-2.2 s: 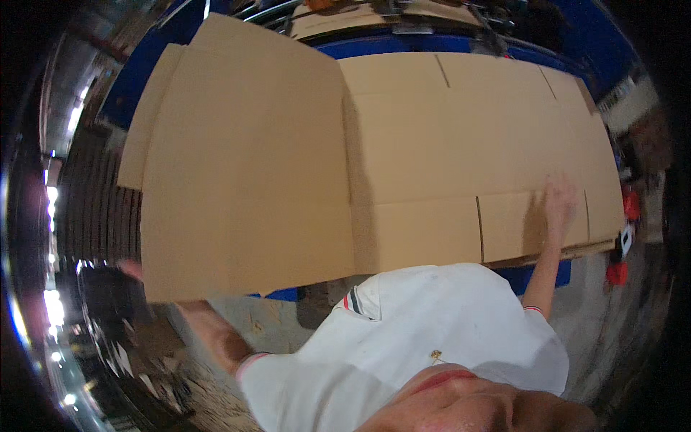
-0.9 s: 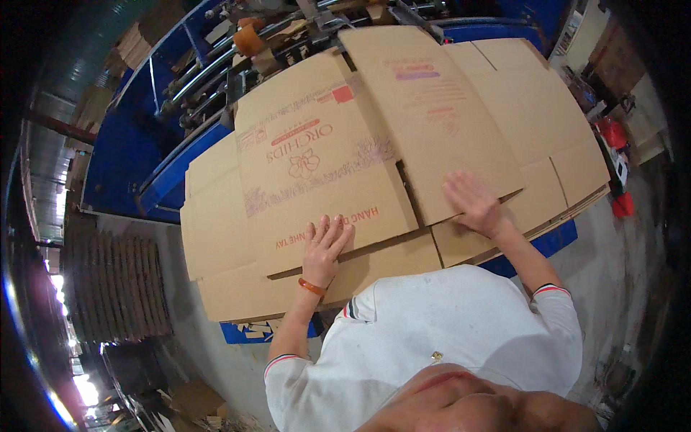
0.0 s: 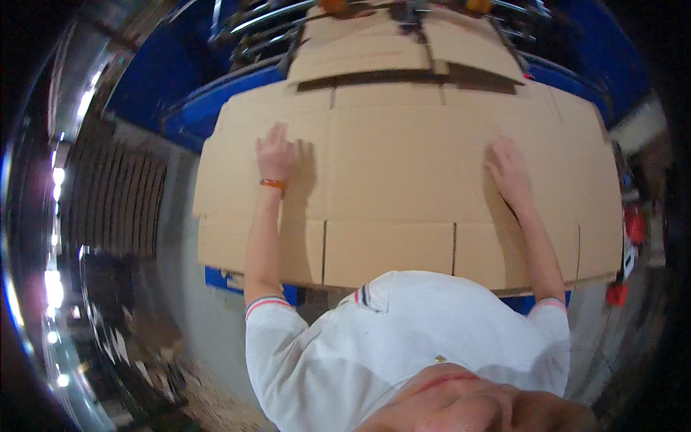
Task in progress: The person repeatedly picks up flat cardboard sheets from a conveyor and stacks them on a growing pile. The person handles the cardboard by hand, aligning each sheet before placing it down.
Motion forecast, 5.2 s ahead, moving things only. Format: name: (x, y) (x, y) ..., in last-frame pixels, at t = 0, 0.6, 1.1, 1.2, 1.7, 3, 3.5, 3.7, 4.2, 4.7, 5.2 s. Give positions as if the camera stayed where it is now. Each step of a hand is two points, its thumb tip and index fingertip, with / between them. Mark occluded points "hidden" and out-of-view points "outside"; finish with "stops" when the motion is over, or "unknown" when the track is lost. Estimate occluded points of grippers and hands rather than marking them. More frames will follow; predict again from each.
printed cardboard box blank: (399, 178) (385, 168) (387, 174) (387, 173) (394, 169) (412, 120) (390, 29) stops
small cardboard scrap strip: hidden hidden hidden hidden hidden hidden hidden hidden hidden (217, 107) (173, 192)
left hand: (287, 144)/(281, 126) (197, 182)/(183, 188) (206, 290)/(172, 282) (215, 291)/(189, 281) (192, 240)/(171, 224) (342, 184)/(369, 165) (288, 143)/(280, 127) (221, 187)/(209, 191) (231, 154)/(220, 159) (226, 111)/(218, 119) (169, 153)/(172, 169)
right hand: (493, 165)/(499, 142) (515, 186)/(521, 169) (560, 249)/(576, 249) (569, 255)/(585, 260) (587, 285)/(584, 279) (458, 192)/(457, 170) (487, 150)/(494, 133) (507, 176)/(511, 158) (514, 173)/(517, 160) (528, 179)/(527, 168) (529, 182)/(528, 172)

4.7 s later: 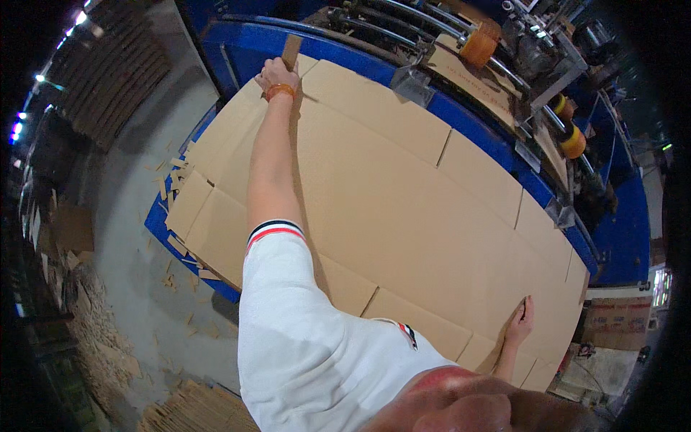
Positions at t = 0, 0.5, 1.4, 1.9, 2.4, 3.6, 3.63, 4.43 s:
printed cardboard box blank: (410, 227) (410, 227) (390, 222) (401, 224) (439, 254) (495, 299) (496, 298) (555, 233)
small cardboard scrap strip: (290, 52) (173, 111) hidden hidden hidden hidden hidden hidden
left hand: (297, 63)/(280, 64) (201, 63)/(189, 83) (254, 127)/(227, 126) (231, 239)/(201, 236) (186, 244)/(187, 224) (355, 291)/(385, 288) (355, 290)/(386, 289) (345, 202)/(327, 168)
right hand: (523, 308)/(527, 298) (522, 310)/(525, 301) (520, 307)/(527, 298) (515, 363)/(518, 363) (521, 374)/(522, 371) (477, 351)/(492, 339) (469, 349)/(483, 336) (505, 312)/(519, 299)

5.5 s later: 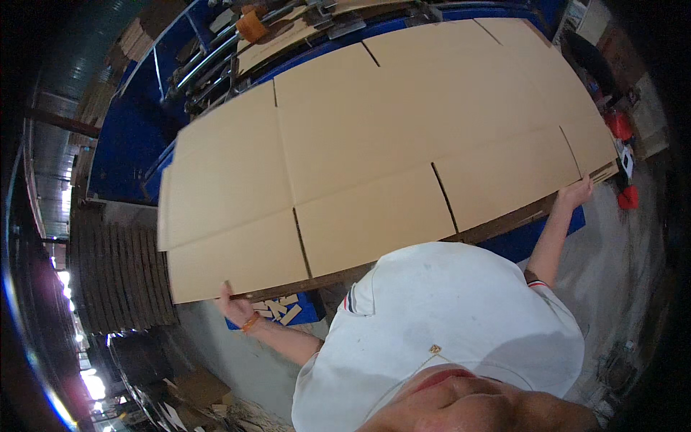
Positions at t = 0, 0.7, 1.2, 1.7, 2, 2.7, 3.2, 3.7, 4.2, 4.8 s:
printed cardboard box blank: (373, 151) (371, 139) (367, 125) (366, 104) (373, 132) (396, 150) (388, 149) (348, 101) (359, 88) (323, 118)
left hand: (222, 285)/(211, 276) (209, 237)/(205, 234) (322, 223)/(339, 200) (317, 198)/(338, 170) (313, 237)/(330, 207) (269, 168)/(249, 170) (274, 157)/(272, 170) (200, 150)/(210, 149) (152, 68)/(190, 57) (140, 81)/(166, 63)
right hand: (588, 170)/(587, 167) (549, 182)/(556, 171) (458, 185)/(454, 155) (445, 164)/(437, 138) (468, 192)/(458, 167) (615, 161)/(626, 169) (420, 90)/(428, 65) (450, 50)/(472, 38) (483, 177)/(509, 137) (419, 225)/(431, 186)

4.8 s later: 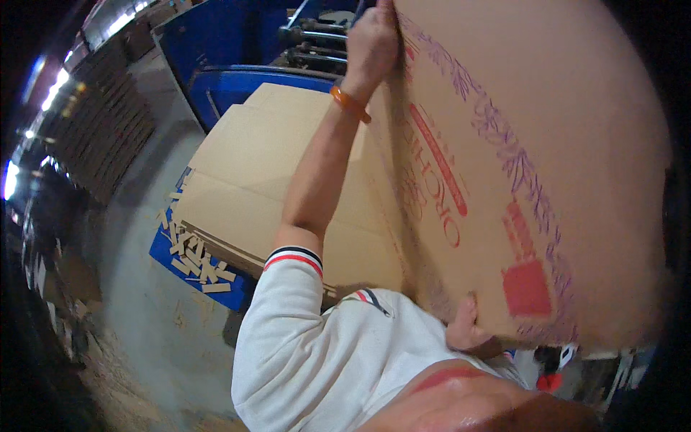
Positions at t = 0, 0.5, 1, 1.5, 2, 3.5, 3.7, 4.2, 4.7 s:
printed cardboard box blank: (497, 184) (502, 171) (498, 173) (489, 171) (453, 174) (417, 200) stops
left hand: outside/(387, 9) (391, 64)/(382, 67) (372, 98)/(372, 110) outside/(394, 8) (351, 218)/(359, 160) (322, 223)/(349, 208) (329, 234)/(361, 223) (338, 234)/(368, 225) (337, 237)/(367, 228)
right hand: (465, 297)/(493, 274) (487, 280)/(520, 256) (485, 299)/(509, 285) (501, 286)/(516, 273) (496, 153)/(490, 149) (504, 279)/(514, 269) (473, 275)/(483, 251) (442, 193)/(430, 195) (459, 232)/(488, 224)

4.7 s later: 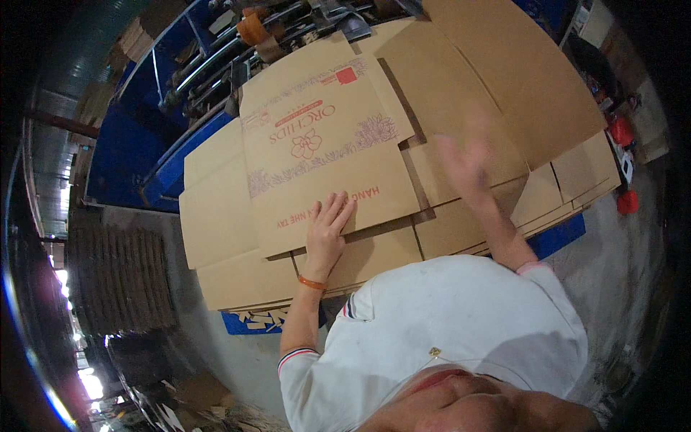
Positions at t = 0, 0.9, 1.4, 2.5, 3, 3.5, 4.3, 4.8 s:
printed cardboard box blank: (383, 130) (365, 100) (335, 30) (335, 30) hidden hidden hidden hidden
printed cardboard box blank: (394, 238) (394, 238) (394, 238) (448, 135) (408, 150) (379, 162) (380, 139) (373, 143)
left hand: (334, 227)/(352, 200) (324, 176)/(340, 148) (246, 159)/(243, 151) (285, 207)/(269, 194) (208, 280)/(184, 270) (208, 255)/(202, 251) (344, 228)/(361, 206) (336, 201)/(355, 181)
right hand: (443, 140)/(469, 110) (456, 135)/(435, 120) (468, 97)/(464, 84) (478, 154)/(478, 146) (582, 196)/(583, 197) (628, 195)/(633, 190) (446, 202)/(441, 175) (429, 185)/(423, 164)

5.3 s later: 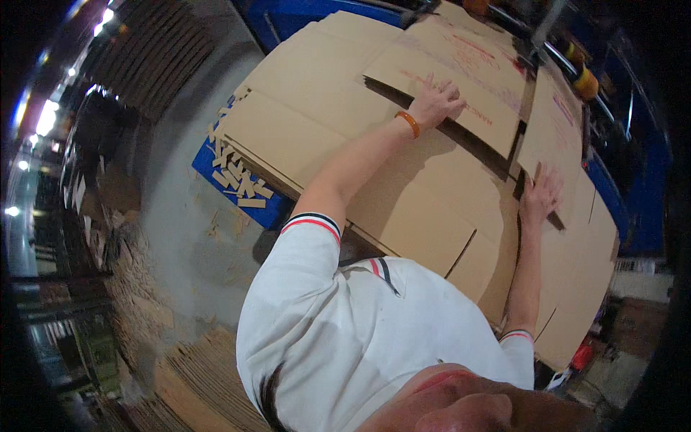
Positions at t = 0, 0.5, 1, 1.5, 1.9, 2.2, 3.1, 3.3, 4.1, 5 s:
printed cardboard box blank: (497, 108) (510, 56) (510, 56) (510, 56) (510, 56) hidden hidden hidden hidden hidden
printed cardboard box blank: (421, 189) (421, 189) (416, 149) (430, 144) (447, 162) (462, 156) (483, 152) (480, 148) (506, 52) (506, 52)
left hand: (451, 105)/(464, 101) (414, 58)/(414, 44) (269, 63)/(253, 74) (219, 28)/(227, 28) (285, 154)/(271, 115) (244, 83)/(235, 69) (385, 177)/(414, 175) (382, 157)/(414, 158) (327, 64)/(312, 54) (238, 44)/(251, 49)
right hand: (529, 176)/(544, 162) (544, 155)/(569, 155) (544, 160)/(563, 157) (523, 201)/(547, 194) (540, 341)/(539, 353) (535, 352)/(533, 347) (508, 254)/(524, 238) (462, 230)/(476, 211) (521, 203)/(530, 196) (530, 206)/(534, 198)

